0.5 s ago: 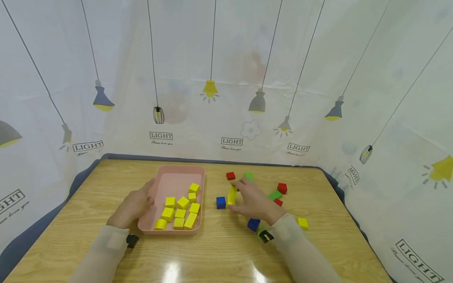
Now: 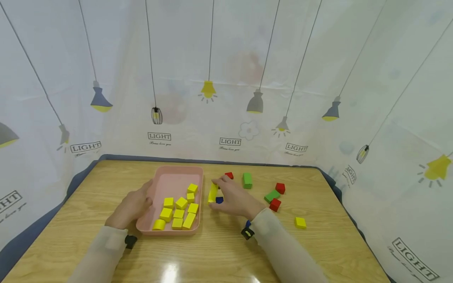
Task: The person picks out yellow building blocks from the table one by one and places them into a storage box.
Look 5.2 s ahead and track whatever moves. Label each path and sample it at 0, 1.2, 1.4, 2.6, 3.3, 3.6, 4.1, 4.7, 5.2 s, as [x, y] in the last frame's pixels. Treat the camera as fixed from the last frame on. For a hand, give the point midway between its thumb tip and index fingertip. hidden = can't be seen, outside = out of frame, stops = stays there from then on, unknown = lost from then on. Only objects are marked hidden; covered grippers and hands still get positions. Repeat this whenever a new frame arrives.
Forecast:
yellow arch block: [213, 193] [176, 186] [179, 189] stops
right hand: [212, 190] [177, 183] [180, 184] [220, 191] [255, 200] [271, 203] [283, 209] [290, 218] [287, 214]

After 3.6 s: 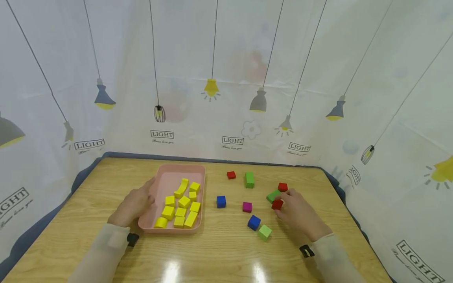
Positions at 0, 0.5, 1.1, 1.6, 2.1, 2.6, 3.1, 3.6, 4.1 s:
flat yellow square block: [302, 223] [302, 223] [299, 221] [296, 217] [293, 212] [286, 208] [271, 197] [245, 184] [216, 175]
right hand: [273, 202] [286, 209] [292, 218] [290, 214] [286, 209] [280, 205] [266, 196] [242, 184] [216, 175]

